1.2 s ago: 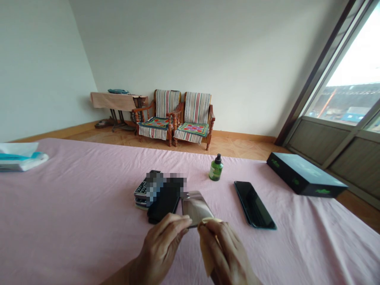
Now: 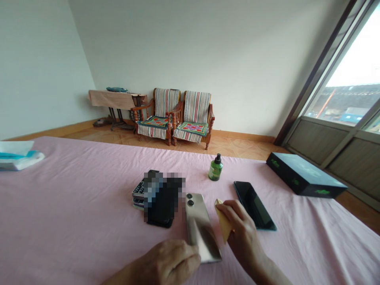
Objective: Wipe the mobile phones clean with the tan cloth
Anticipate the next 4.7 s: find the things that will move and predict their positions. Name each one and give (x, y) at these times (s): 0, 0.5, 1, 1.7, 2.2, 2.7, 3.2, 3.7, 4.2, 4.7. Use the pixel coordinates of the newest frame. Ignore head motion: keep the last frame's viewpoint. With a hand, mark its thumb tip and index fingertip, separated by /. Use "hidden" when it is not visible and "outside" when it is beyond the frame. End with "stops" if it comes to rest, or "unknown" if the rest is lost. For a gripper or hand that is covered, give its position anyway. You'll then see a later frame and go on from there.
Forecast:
tan cloth: (224, 221) (205, 226) (208, 253) (203, 207) (201, 212) (200, 209) (202, 208) (199, 204) (194, 212) (196, 224)
left hand: (192, 272)/(206, 264) (191, 258)/(195, 257) (193, 268)/(202, 233) (195, 275)/(204, 240) (193, 276)/(202, 238) (195, 277)/(203, 239) (194, 278)/(202, 237) (194, 277)/(202, 238) (195, 276)/(203, 239) (195, 281)/(193, 256)
right hand: (231, 216)/(216, 208) (204, 232)/(196, 231) (208, 257)/(202, 254) (210, 209)/(197, 203) (210, 216)/(197, 205) (208, 213)/(196, 207) (209, 212)/(198, 208) (206, 203)/(193, 195) (197, 206)/(187, 202) (204, 223)/(187, 213)

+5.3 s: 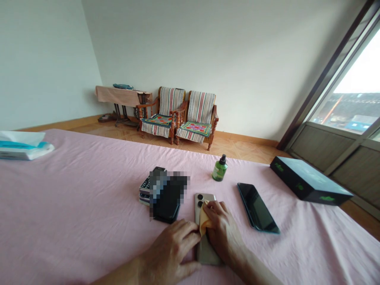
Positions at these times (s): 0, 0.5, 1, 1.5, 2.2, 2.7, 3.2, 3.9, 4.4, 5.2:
tan cloth: (204, 219) (207, 204) (210, 230) (205, 234) (203, 253) (214, 257) (206, 206) (215, 244) (215, 217) (200, 273)
left hand: (198, 274)/(206, 244) (197, 273)/(205, 241) (198, 275)/(205, 243) (198, 273)/(195, 256) (195, 271)/(196, 250) (200, 284)/(202, 245) (197, 274)/(202, 247) (199, 273)/(205, 245) (198, 270)/(202, 245) (188, 260)/(204, 237)
right hand: (211, 222)/(200, 214) (213, 206)/(204, 199) (222, 238)/(205, 225) (216, 244)/(196, 229) (212, 260)/(190, 241) (214, 255)/(200, 244) (212, 207)/(199, 202) (222, 251)/(203, 235) (223, 222)/(207, 210) (196, 266)/(180, 261)

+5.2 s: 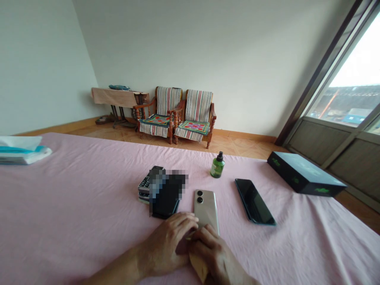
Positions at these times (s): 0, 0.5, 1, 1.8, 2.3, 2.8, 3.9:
tan cloth: (199, 265) (212, 224) (200, 206) (199, 206) (203, 204) (202, 206) (204, 201)
left hand: (187, 254)/(202, 231) (196, 262)/(203, 235) stops
right hand: (195, 259)/(179, 254) (218, 220)/(204, 217) (205, 203)/(195, 201) (206, 205)/(193, 200) (207, 203)/(197, 200) (209, 206)/(200, 200) (209, 199)/(200, 194)

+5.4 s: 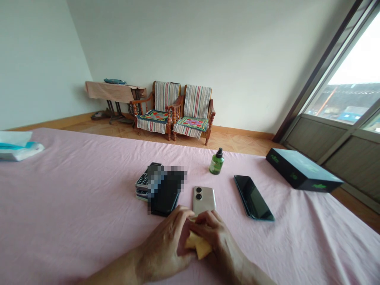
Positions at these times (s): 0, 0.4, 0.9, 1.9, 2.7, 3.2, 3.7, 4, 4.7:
tan cloth: (199, 244) (216, 270) (216, 230) (219, 230) (276, 196) (276, 197) (270, 195) (265, 195) (266, 197)
gold-backed smartphone: (205, 212) (204, 217) (206, 219) (196, 205) (210, 208) (254, 193) stops
left hand: (185, 252)/(198, 222) (192, 254)/(201, 226) (201, 256)/(204, 228) (191, 221)/(188, 202) (204, 218)/(199, 213) (249, 198)/(247, 197) (254, 208)/(250, 202) (260, 218)/(245, 189) (257, 223)/(241, 187)
right hand: (194, 240)/(183, 232) (204, 266)/(195, 257) (217, 232)/(207, 231) (217, 223)/(210, 222) (275, 188)/(271, 187) (271, 192)/(268, 191) (266, 193)/(265, 189) (266, 196)/(263, 191) (270, 200)/(263, 192)

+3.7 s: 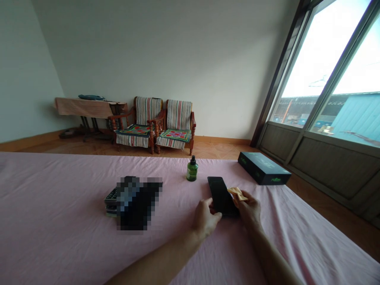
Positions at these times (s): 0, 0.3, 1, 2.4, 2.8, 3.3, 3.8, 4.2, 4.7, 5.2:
tan cloth: (237, 194) (233, 194) (233, 196) (187, 222) (187, 221) (187, 221) (187, 222) (199, 210) (203, 209) (191, 220)
black smartphone with smudged screen: (141, 205) (141, 205) (141, 205) (144, 205) (147, 201) (149, 199) (150, 193) (178, 216) (188, 232) (186, 235)
left hand: (223, 208)/(221, 202) (228, 216)/(216, 191) (224, 220)/(212, 190) (144, 225)/(149, 210) (147, 220)/(154, 212) (149, 220)/(159, 198) (143, 212)/(158, 199) (164, 246)/(182, 232) (181, 274)/(185, 255) (179, 278)/(185, 256)
right hand: (233, 192)/(234, 189) (233, 194)/(232, 191) (236, 198)/(231, 192) (185, 217)/(181, 219) (186, 219)/(180, 216) (186, 218)/(180, 217) (186, 217)/(181, 218) (200, 211)/(192, 204) (204, 207)/(197, 198) (196, 218)/(183, 214)

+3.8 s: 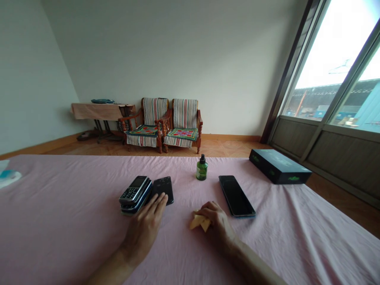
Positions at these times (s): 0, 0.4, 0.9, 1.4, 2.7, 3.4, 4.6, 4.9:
tan cloth: (200, 222) (211, 210) (215, 209) (203, 220) (195, 230) (191, 233) (199, 271) (197, 223)
black smartphone with smudged screen: (161, 192) (191, 217) (202, 234) (201, 237) (199, 236) (199, 236) (200, 232) (200, 236)
left hand: (156, 212)/(169, 198) (178, 247)/(196, 233) (197, 277)/(200, 257) (196, 280)/(200, 257) (191, 268)/(195, 268) (191, 269)/(193, 270) (187, 267)/(185, 254) (190, 276)/(195, 244)
right hand: (198, 217)/(193, 218) (212, 211)/(204, 204) (217, 208)/(209, 198) (208, 218)/(195, 214) (199, 229)/(188, 230) (194, 232)/(185, 234) (195, 275)/(184, 268) (202, 222)/(191, 221)

